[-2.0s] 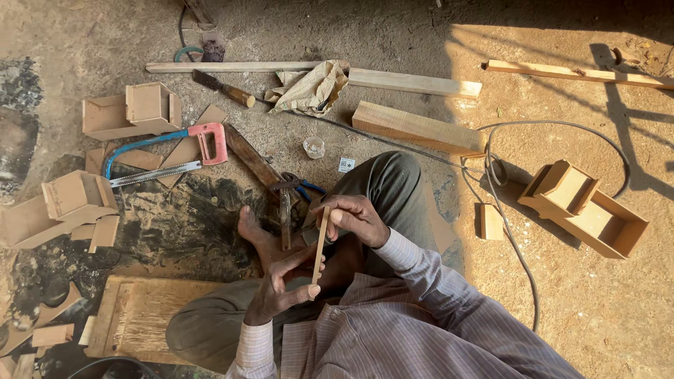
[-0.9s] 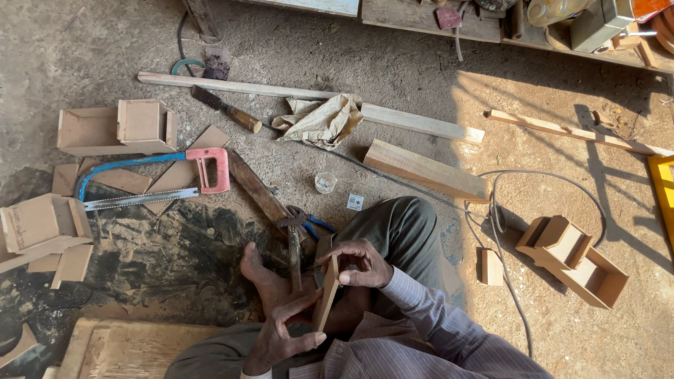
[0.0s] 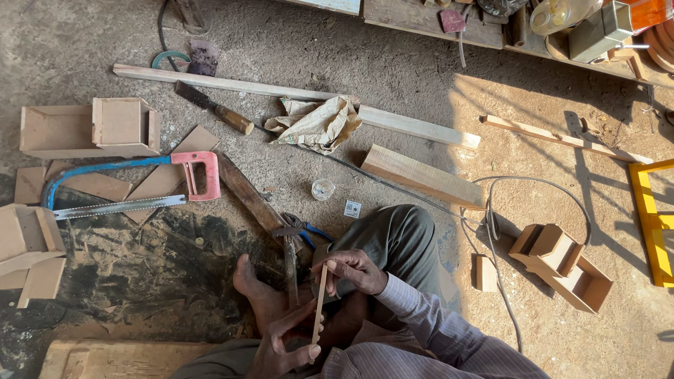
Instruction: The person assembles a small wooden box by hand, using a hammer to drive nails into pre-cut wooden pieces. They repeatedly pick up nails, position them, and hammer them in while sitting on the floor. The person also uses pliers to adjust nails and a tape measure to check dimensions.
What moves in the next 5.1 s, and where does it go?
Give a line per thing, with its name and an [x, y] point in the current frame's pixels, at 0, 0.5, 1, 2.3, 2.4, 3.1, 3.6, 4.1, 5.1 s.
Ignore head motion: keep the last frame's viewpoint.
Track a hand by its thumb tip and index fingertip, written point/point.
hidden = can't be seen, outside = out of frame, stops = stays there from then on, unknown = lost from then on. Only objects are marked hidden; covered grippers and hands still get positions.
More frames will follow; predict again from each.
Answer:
small rectangular wooden panel: [319, 305] [306, 291] [304, 299] [311, 313] [316, 316] [287, 304] [284, 295] [280, 300] [296, 297]
left hand: [313, 341]/[314, 303] [313, 322]/[285, 281] [312, 327]/[281, 291] [318, 336]/[283, 312] [315, 330]/[297, 322] [295, 320]/[291, 313] [300, 311]/[258, 283] [305, 313]/[242, 285] [319, 333]/[269, 317]
right hand: [336, 263]/[317, 269] [324, 277]/[310, 251] [324, 294]/[326, 277] [329, 293]/[328, 278] [333, 290]/[328, 280] [327, 310]/[313, 311] [335, 268]/[322, 277] [333, 282]/[317, 264] [323, 278]/[305, 259]

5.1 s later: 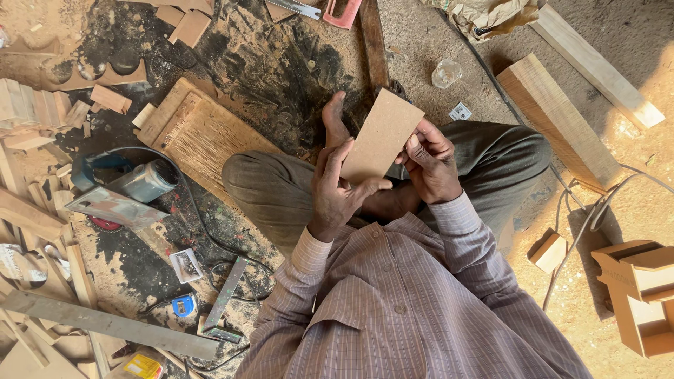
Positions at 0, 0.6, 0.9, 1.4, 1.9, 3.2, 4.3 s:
small rectangular wooden panel: [381, 138] [382, 149] [351, 168] [275, 215] stops
blue tape measure: [183, 305] [183, 305] [183, 305] [183, 305] [183, 305] [328, 241] [288, 252]
wooden-handled hammer: [383, 109] [383, 109] [383, 109] [383, 109] [387, 112] [386, 90] [386, 90]
left hand: [383, 179]/[351, 139] [372, 176]/[359, 142] [348, 190]/[334, 162] [294, 232]/[272, 222] [272, 248]/[270, 247] [317, 252]/[319, 240] [285, 243]/[285, 245]
right hand: [411, 141]/[405, 116] [411, 131]/[399, 115] [382, 155]/[370, 142] [363, 187]/[360, 170] [376, 147]/[383, 126] [323, 231]/[318, 229] [344, 189]/[340, 189]

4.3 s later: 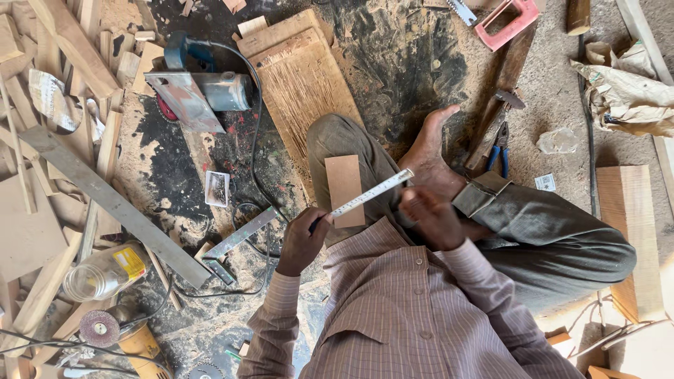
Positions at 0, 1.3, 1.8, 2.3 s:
blue tape measure: [316, 224] [277, 205] [270, 168] [277, 168]
left hand: [329, 217]/[327, 219] [304, 200]/[303, 198] [313, 174]/[309, 172] [319, 180]/[316, 177]
right hand: [409, 197]/[402, 194] [398, 208]/[406, 193] [583, 369]/outside outside

